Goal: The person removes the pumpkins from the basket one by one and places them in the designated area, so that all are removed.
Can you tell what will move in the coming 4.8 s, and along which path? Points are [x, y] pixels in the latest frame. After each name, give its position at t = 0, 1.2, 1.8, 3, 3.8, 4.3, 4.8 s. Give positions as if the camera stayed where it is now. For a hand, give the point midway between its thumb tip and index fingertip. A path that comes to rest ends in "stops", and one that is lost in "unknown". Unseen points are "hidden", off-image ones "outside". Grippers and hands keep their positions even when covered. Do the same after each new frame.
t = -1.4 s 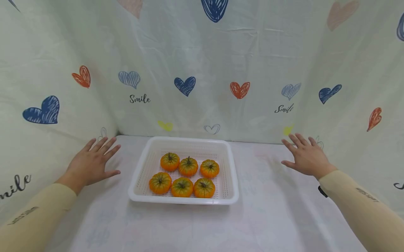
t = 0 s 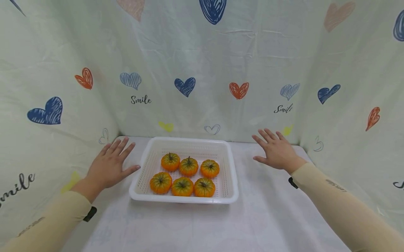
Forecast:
left hand: [131, 157] [141, 168] [141, 168] unknown
right hand: [253, 148] [216, 147] [202, 150] [187, 161] [185, 167] stops

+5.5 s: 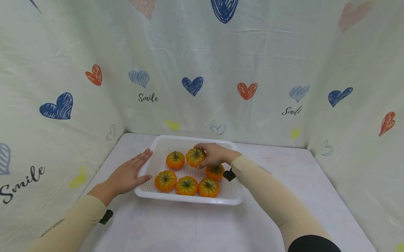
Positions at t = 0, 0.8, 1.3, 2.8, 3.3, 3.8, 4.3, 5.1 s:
small orange pumpkin: [196, 157] [215, 145] [243, 139] [252, 158] stops
right hand: [193, 159] [213, 147] [241, 140] [251, 159] [251, 159] [252, 159] [253, 159] [232, 138]

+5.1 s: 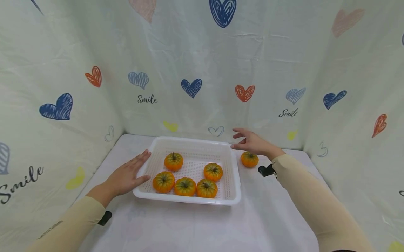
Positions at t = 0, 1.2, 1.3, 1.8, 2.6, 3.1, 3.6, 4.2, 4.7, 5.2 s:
small orange pumpkin: [213, 172] [213, 173] [212, 173] [207, 172] [197, 171] [197, 171] [197, 171] [195, 171] [195, 165] [197, 158]
right hand: [230, 140] [201, 166] [201, 166] [196, 166] [193, 164] [193, 167] [192, 170] [191, 172] [190, 166] [192, 158]

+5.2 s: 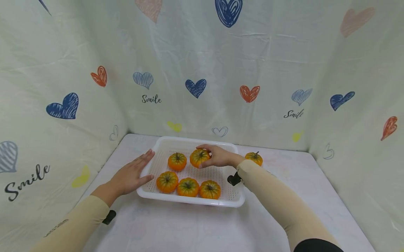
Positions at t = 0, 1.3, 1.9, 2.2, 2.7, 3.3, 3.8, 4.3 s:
small orange pumpkin: [200, 158] [229, 144] [250, 146] [258, 148] [267, 151] [273, 154] [274, 156] [274, 160]
right hand: [195, 159] [226, 143] [248, 145] [257, 147] [266, 150] [273, 154] [272, 155] [273, 159]

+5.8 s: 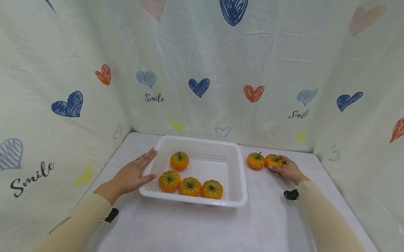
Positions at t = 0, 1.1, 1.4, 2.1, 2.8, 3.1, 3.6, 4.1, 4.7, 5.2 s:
right hand: [275, 162] [277, 163] [284, 158] [255, 137] [217, 157] [212, 168] [211, 177] [209, 181] [210, 187] [209, 191]

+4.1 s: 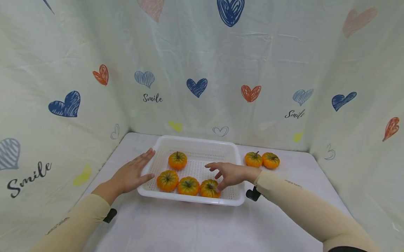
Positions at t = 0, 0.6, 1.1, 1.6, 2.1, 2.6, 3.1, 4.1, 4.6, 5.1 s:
small orange pumpkin: [210, 189] [210, 189] [208, 190] [209, 190] [209, 190] [209, 186] [212, 177] [227, 165] [243, 158] [261, 157]
right hand: [208, 181] [208, 187] [207, 190] [207, 192] [206, 193] [206, 189] [210, 179] [225, 167] [242, 159] [260, 158]

